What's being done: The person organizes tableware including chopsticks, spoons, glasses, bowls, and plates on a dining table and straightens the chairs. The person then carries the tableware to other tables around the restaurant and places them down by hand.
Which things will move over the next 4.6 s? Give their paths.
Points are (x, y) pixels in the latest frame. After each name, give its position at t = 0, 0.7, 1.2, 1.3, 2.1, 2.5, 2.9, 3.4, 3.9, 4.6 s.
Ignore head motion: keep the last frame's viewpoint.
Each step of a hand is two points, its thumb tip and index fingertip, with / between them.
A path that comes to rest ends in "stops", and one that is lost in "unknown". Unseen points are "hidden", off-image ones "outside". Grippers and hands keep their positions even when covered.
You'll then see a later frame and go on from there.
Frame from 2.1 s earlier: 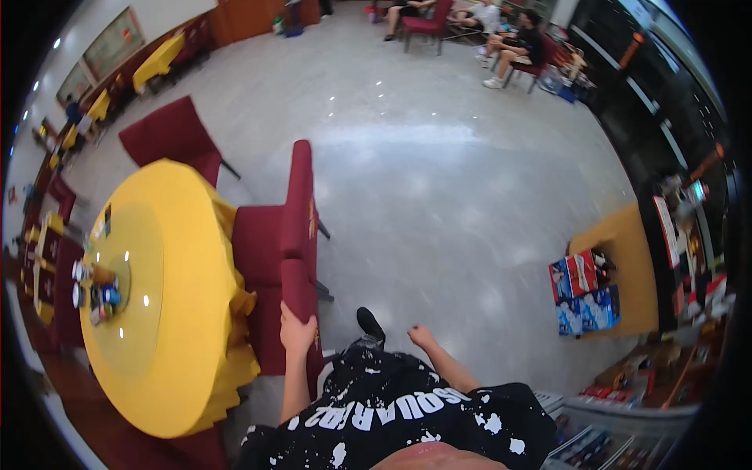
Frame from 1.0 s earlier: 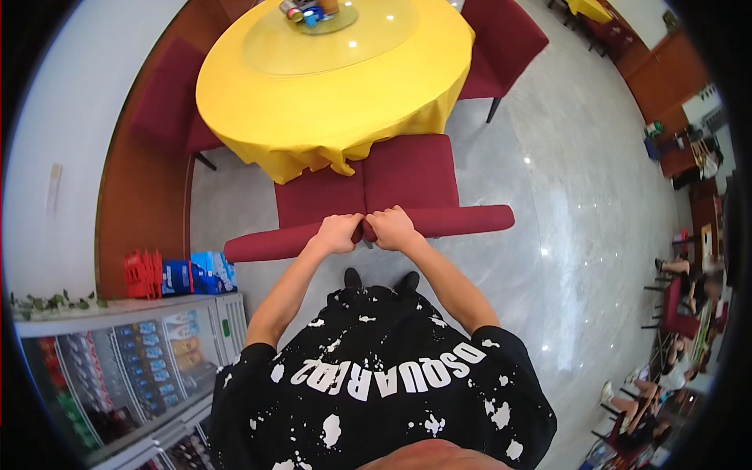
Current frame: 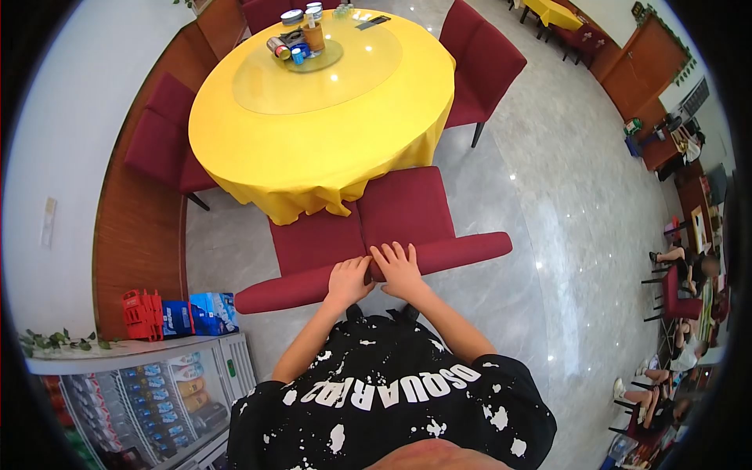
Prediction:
burgundy upholstered chair: (310, 264) (309, 263) (306, 261) (306, 260) (308, 258) (305, 260) (305, 261) (324, 259) stops
burgundy upholstered chair: (418, 229) (419, 227) (423, 228) (426, 229) (425, 225) (418, 225) (419, 223) (436, 225) (450, 221) (447, 184)
left hand: (373, 282)/(369, 257) (369, 280)/(362, 259) (368, 281)/(361, 260) (371, 282)/(363, 260) (384, 284)/(374, 257) (381, 281)/(371, 259) (385, 280)/(374, 259) (392, 269)/(384, 250) (451, 237)/(441, 237) (576, 144)/(572, 139)
right hand: (387, 284)/(375, 248) (390, 276)/(389, 264) (387, 278)/(382, 256) (387, 278)/(387, 252) (488, 240)/(515, 247) (486, 240)/(510, 244) (484, 238)/(511, 242) (492, 245)/(512, 241) (531, 261)/(525, 261) (582, 237)/(579, 242)

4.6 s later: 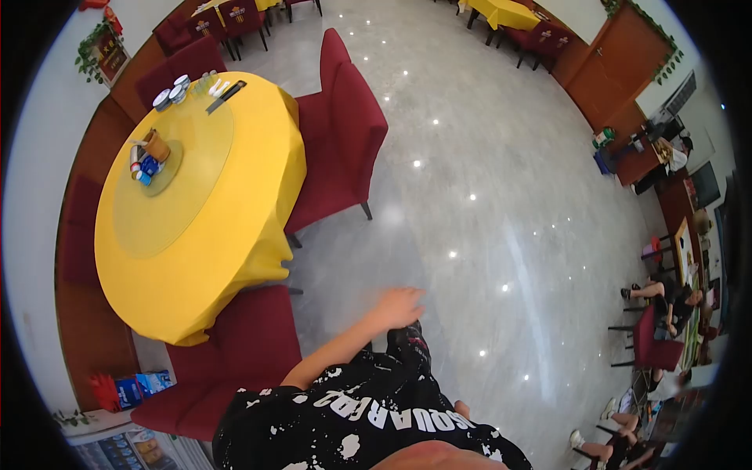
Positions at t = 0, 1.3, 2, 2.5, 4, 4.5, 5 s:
burgundy upholstered chair: (341, 150) (339, 135) (340, 133) (341, 131) (341, 123) (336, 118) (336, 118)
left hand: (418, 309)/(418, 294) (354, 69)/(333, 68) (345, 62)/(333, 61) (351, 62)/(337, 61) (349, 52)/(333, 57) (349, 45)/(334, 49) (324, 41)/(314, 49)
right hand: (451, 391)/(449, 393) (370, 64)/(361, 52) (344, 58)/(333, 59) (349, 57)/(339, 58) (336, 40)/(333, 39) (338, 24)/(331, 24) (323, 32)/(324, 35)

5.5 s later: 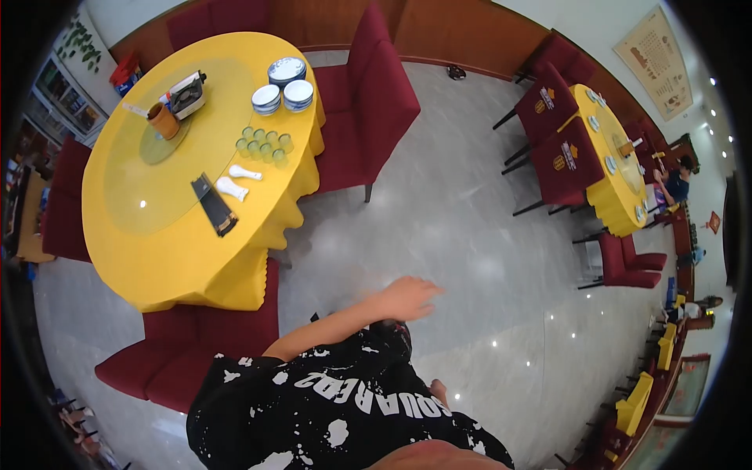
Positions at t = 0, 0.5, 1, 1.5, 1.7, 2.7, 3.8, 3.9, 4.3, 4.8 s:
burgundy upholstered chair: (367, 132) (367, 132) (366, 111) (368, 105) (369, 104) (375, 85) (381, 82) (382, 82) (378, 76) (383, 60)
burgundy upholstered chair: (353, 65) (353, 65) (353, 65) (352, 46) (355, 48) stops
left hand: (429, 309)/(439, 291) (389, 147)/(393, 153) (407, 69)/(389, 68) (392, 39)/(375, 33) (393, 38)/(379, 36) (394, 38)/(382, 35) (394, 39)/(387, 41) (395, 39)/(388, 42) (395, 39)/(385, 41) (396, 35)/(383, 30)
right hand: (430, 380)/(426, 383) (471, 221)/(469, 225) (438, 110)/(438, 108) (392, 36)/(378, 27) (388, 37)/(377, 34) (390, 36)/(383, 34) stops

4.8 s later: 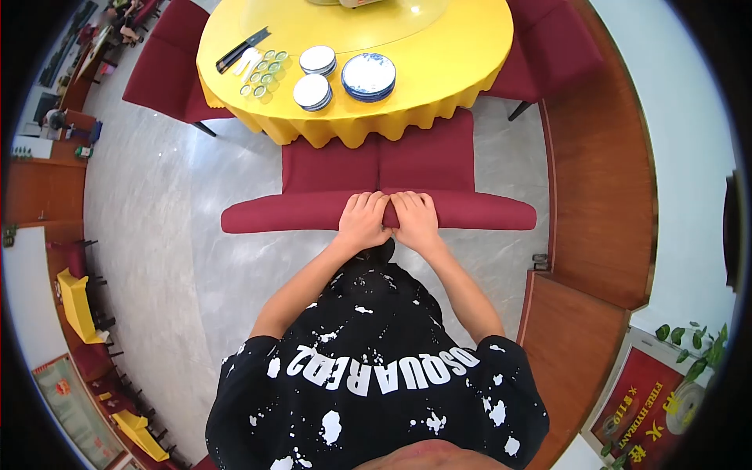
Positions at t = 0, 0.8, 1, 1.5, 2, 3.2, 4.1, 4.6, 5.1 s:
burgundy upholstered chair: (320, 192) (323, 188) (317, 187) (290, 195) (271, 191) (267, 166) stops
burgundy upholstered chair: (441, 186) (446, 183) (442, 180) (417, 181) stops
left hand: (389, 225)/(388, 196) (389, 225)/(386, 195) (388, 227)/(385, 196) (248, 220)/(240, 208) (180, 243)/(181, 241) (210, 55)/(212, 52) (209, 55)/(208, 56) (217, 55)/(218, 52) (216, 54)/(215, 50)
right hand: (396, 223)/(395, 196) (395, 224)/(393, 192) (393, 224)/(391, 193) (330, 212)/(342, 187) (211, 210)/(217, 197) (193, 90)/(205, 89) (208, 79)/(217, 81) (208, 84)/(217, 86) (213, 83)/(223, 85)

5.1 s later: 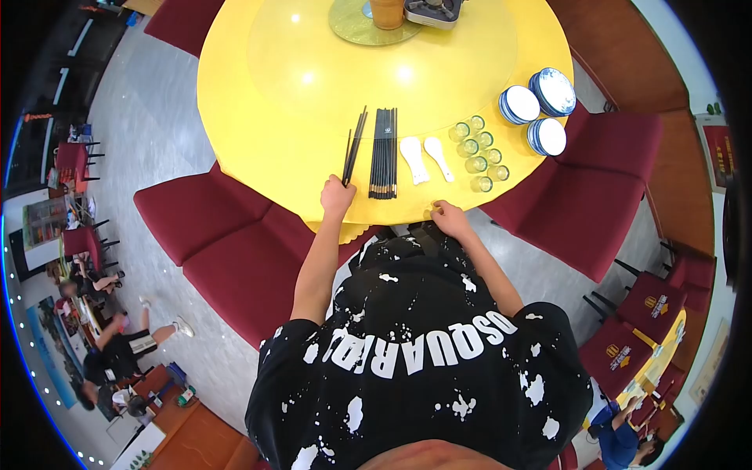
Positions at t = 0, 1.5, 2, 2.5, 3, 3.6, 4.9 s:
left hand: (351, 186)/(336, 183) (343, 208)/(343, 188) (345, 195)/(342, 183) (352, 187)/(339, 179) (352, 188)/(339, 180) (358, 190)/(337, 178) (385, 188)/(347, 168)
right hand: (432, 212)/(436, 204) (438, 201)/(438, 201) (438, 200)/(439, 200) (440, 199)/(441, 200) (440, 199)/(441, 201) (440, 200)/(440, 202) (447, 197)/(445, 200)

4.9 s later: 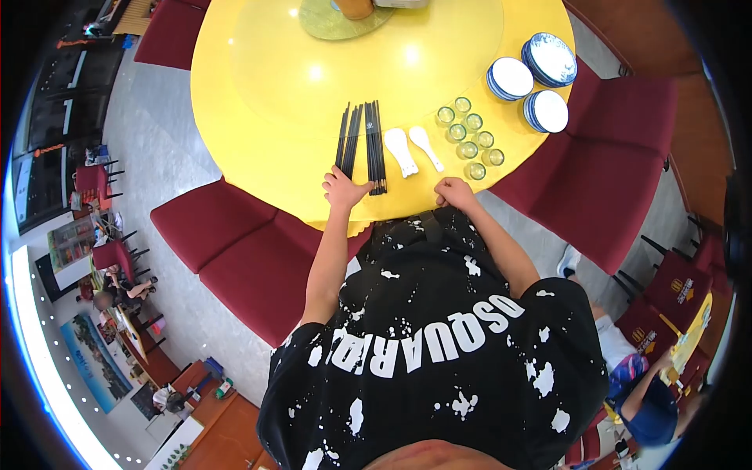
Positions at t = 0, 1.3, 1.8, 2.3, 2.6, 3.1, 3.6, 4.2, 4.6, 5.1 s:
bunch of black chopsticks: (348, 143) (345, 149) (343, 148) (343, 150) (344, 151) (329, 202) (290, 302) (355, 429) (361, 456) outside
white ceramic spoons: (424, 145) (429, 140) (431, 159) (432, 161) (432, 162) (430, 167) (325, 239) (340, 432) (358, 461) outside
left hand: (372, 186)/(333, 169) (347, 190)/(328, 181) (347, 190)/(329, 182) (342, 188)/(329, 184) (337, 189)/(329, 187) (341, 239)/(343, 238) (341, 318)/(335, 312) (376, 424)/(373, 423) (365, 447)/(365, 446) (356, 466)/(356, 466)
right hand: (438, 188)/(437, 192) (428, 159)/(434, 157) (427, 178)/(432, 177) (427, 180)/(431, 180) (428, 182)/(432, 184) (424, 184)/(427, 186) (338, 259)/(342, 258) (353, 433)/(359, 434) (363, 458)/(366, 458) outside

